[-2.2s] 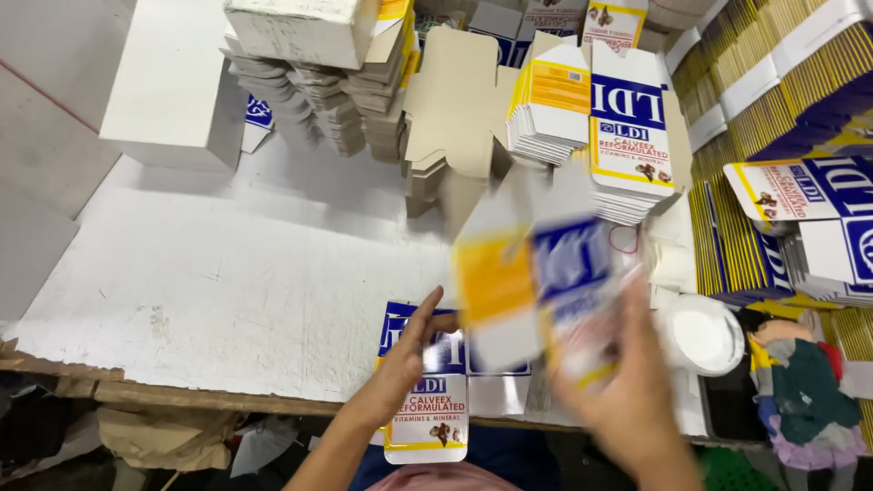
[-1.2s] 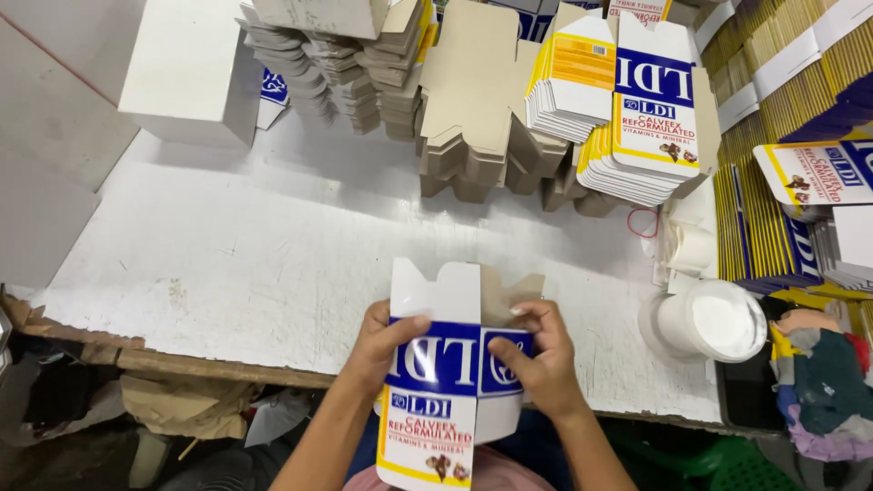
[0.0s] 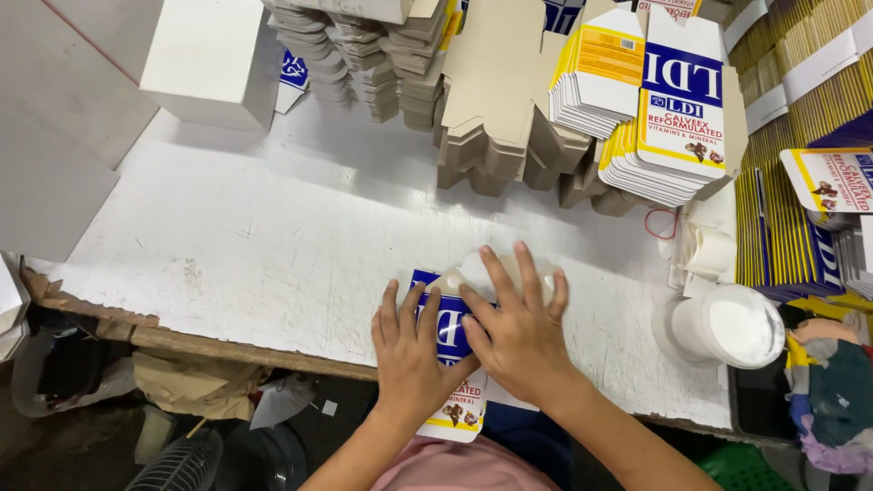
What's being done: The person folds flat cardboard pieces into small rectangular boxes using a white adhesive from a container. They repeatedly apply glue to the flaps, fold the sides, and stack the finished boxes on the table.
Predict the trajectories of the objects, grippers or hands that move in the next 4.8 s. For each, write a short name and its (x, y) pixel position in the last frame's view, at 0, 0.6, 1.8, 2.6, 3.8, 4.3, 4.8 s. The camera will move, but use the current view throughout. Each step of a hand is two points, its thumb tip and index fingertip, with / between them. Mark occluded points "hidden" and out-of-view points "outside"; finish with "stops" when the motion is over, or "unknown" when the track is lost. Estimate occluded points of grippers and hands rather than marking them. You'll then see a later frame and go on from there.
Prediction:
printed LDI cardboard box: (461, 341) (462, 355) (437, 377) hidden hidden hidden hidden
printed LDI cardboard box: (657, 85) (657, 85) (565, 341) (468, 374) (503, 333) (515, 333) (516, 332)
left hand: (481, 355)/(433, 293) (449, 305)/(432, 289) (488, 327)/(498, 302) (424, 300)/(450, 303) (502, 358)/(450, 279) (504, 360)/(450, 278) (498, 362)/(454, 291)
right hand: (468, 322)/(463, 288) (527, 297)/(540, 265) (674, 361)/(722, 301) (523, 364)/(528, 295) (678, 340)/(757, 304) (685, 357)/(726, 332) (713, 373)/(718, 344)

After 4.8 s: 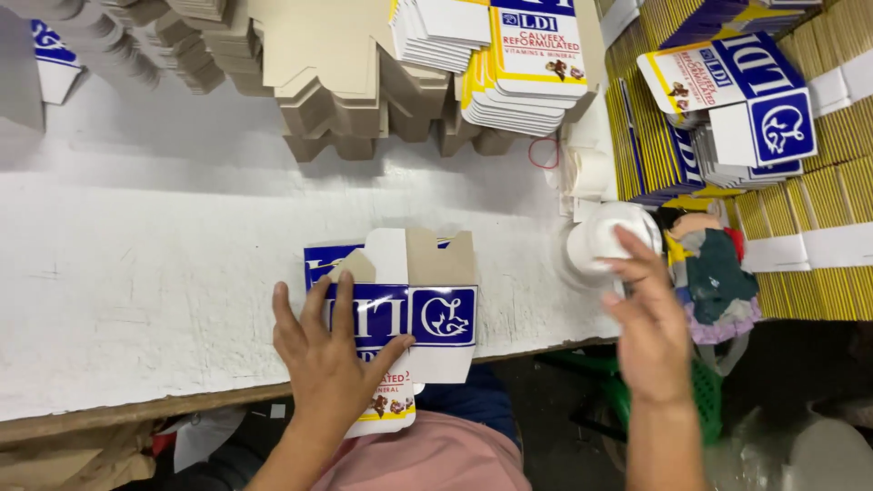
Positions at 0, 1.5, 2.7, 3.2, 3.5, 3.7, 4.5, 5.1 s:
printed LDI cardboard box: (402, 321) (413, 366) (396, 384) (396, 384) hidden hidden hidden hidden
printed LDI cardboard box: (511, 30) (511, 30) (457, 195) (452, 337) (394, 327) (377, 349) (390, 317) (414, 320)
left hand: (408, 341)/(342, 281) (384, 319)/(380, 309) (351, 331)/(366, 267) (403, 323)/(373, 258) (322, 304)/(337, 278) (324, 312)/(340, 300) (398, 325)/(333, 259) (418, 335)/(357, 265)
right hand: (607, 301)/(607, 273) (494, 281)/(510, 240) (483, 285)/(559, 177) (510, 353)/(517, 213) (417, 323)/(507, 223) (422, 324)/(437, 265) (442, 291)/(494, 225) (594, 278)/(689, 190)

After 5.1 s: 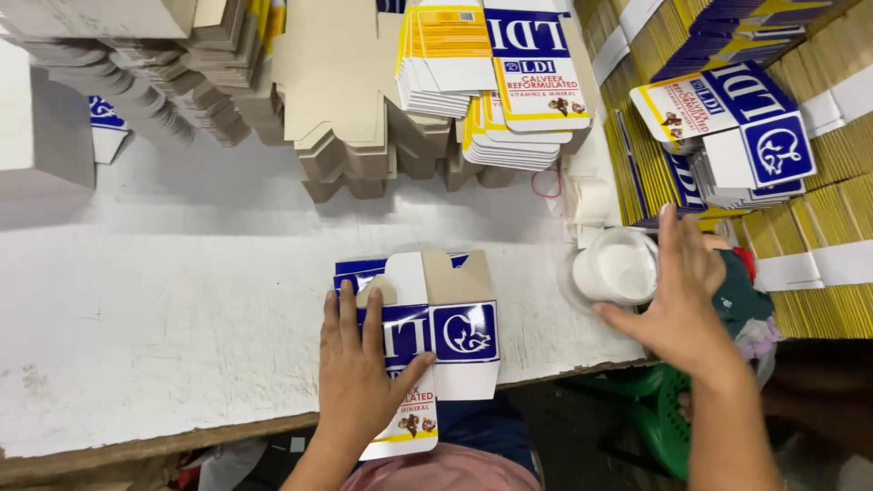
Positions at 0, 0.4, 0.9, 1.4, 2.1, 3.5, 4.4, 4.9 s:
printed LDI cardboard box: (423, 341) (426, 339) (422, 338) (417, 342) (398, 340) (398, 349) hidden hidden
printed LDI cardboard box: (505, 57) (505, 57) (505, 57) (505, 57) (505, 57) (509, 75) (409, 350) (417, 333)
left hand: (429, 357)/(369, 291) (432, 355)/(372, 290) (427, 354)/(372, 291) (423, 355)/(361, 296) (424, 351)/(359, 297) (430, 340)/(412, 283) (345, 314)/(363, 285) (420, 341)/(348, 282)
right hand: (601, 296)/(684, 207) (591, 304)/(627, 255) (602, 310)/(637, 266) (496, 295)/(486, 263) (425, 314)/(403, 300) (524, 176)/(640, 50) (448, 337)/(527, 257) (458, 300)/(489, 237)

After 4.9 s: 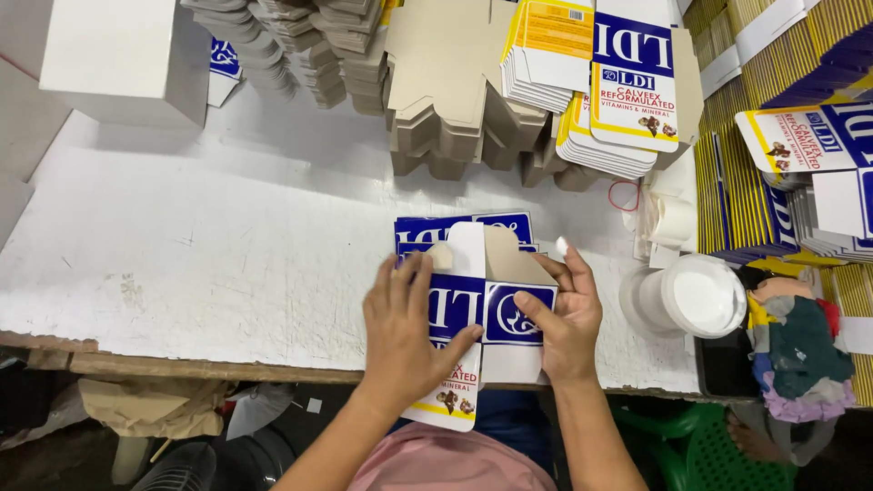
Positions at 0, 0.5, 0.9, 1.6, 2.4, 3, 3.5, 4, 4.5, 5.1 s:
printed LDI cardboard box: (475, 321) (474, 315) (464, 314) (453, 330) (460, 336) (432, 364) stops
printed LDI cardboard box: (611, 65) (611, 65) (611, 65) (611, 65) (654, 49) (530, 345) (513, 308) (522, 334) (488, 328) (455, 338)
left hand: (478, 329)/(422, 257) (473, 328)/(429, 266) (470, 329)/(423, 272) (437, 276)/(413, 253) (489, 326)/(473, 266) (465, 289)/(461, 267) (457, 310)/(470, 259) (469, 300)/(445, 237) (431, 315)/(441, 280) (424, 303)/(418, 254)
right hand: (520, 297)/(562, 241) (560, 282)/(549, 259) (472, 305)/(475, 264) (511, 258)/(530, 225) (641, 140)/(781, 56) (602, 341)/(668, 231) (528, 337)/(567, 233) (585, 365)/(600, 256) (507, 338)/(579, 239) (487, 334)/(561, 266)

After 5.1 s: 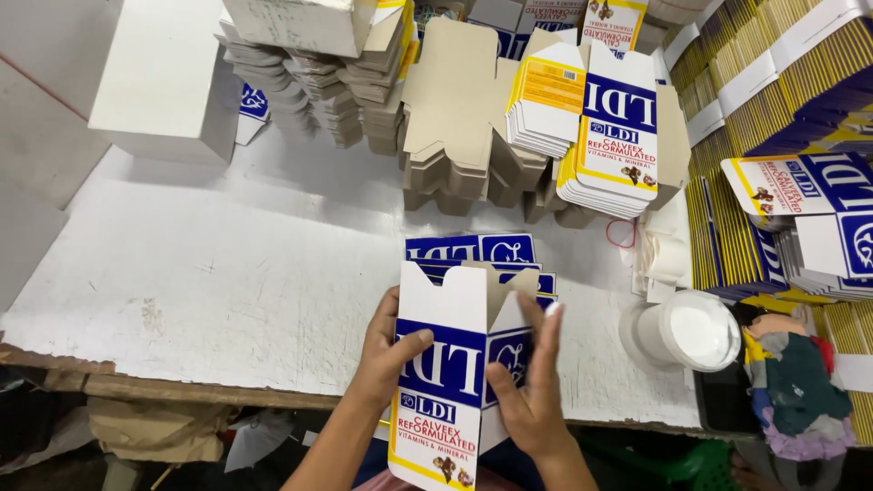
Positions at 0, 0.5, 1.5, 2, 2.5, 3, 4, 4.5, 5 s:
printed LDI cardboard box: (457, 368) (473, 353) (468, 346) (479, 378) (468, 361) (461, 369) (434, 401) stops
printed LDI cardboard box: (600, 116) (600, 116) (600, 116) (600, 116) (600, 116) (600, 116) (544, 357) (525, 383) (483, 356)
left hand: (428, 335)/(423, 288) (445, 331)/(431, 285) (472, 355)/(423, 295) (459, 333)/(457, 313) (474, 312)/(444, 257) (472, 377)/(498, 346) (470, 345)/(460, 316) (503, 384)/(472, 301) (462, 348)/(452, 306)
right hand: (488, 366)/(558, 303) (518, 336)/(573, 273) (458, 323)/(447, 285) (568, 322)/(590, 292) (516, 302)/(552, 265) (539, 289)/(588, 244) (608, 373)/(657, 288) (568, 429)/(553, 295) (531, 350)/(551, 299)

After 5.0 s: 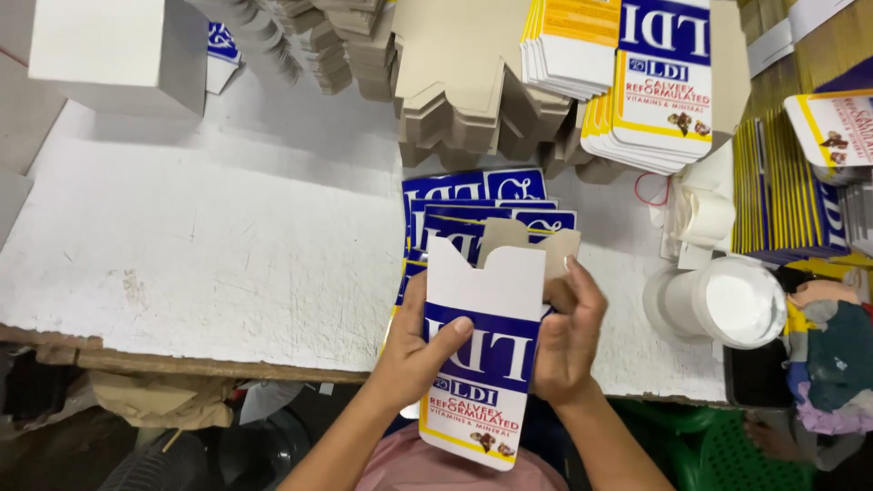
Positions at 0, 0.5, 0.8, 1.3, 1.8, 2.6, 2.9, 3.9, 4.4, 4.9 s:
printed LDI cardboard box: (488, 348) (480, 308) (482, 301) (493, 318) (498, 320) (492, 321) (480, 322) (493, 365) (478, 365) (469, 348)
left hand: (467, 322)/(456, 274) (488, 326)/(431, 249) (491, 320)/(427, 244) (497, 347)/(440, 262) (495, 349)/(436, 269) (496, 346)/(443, 272) (495, 343)/(440, 273) (470, 330)/(473, 304) (448, 311)/(450, 311) (489, 346)/(516, 312)
right hand: (544, 326)/(568, 267) (539, 285)/(568, 249) (534, 310)/(599, 236) (633, 324)/(711, 276) (680, 337)/(724, 306) (578, 304)/(570, 283) (486, 320)/(476, 278) (583, 300)/(619, 269) (556, 323)/(566, 277) (585, 225)/(680, 179)

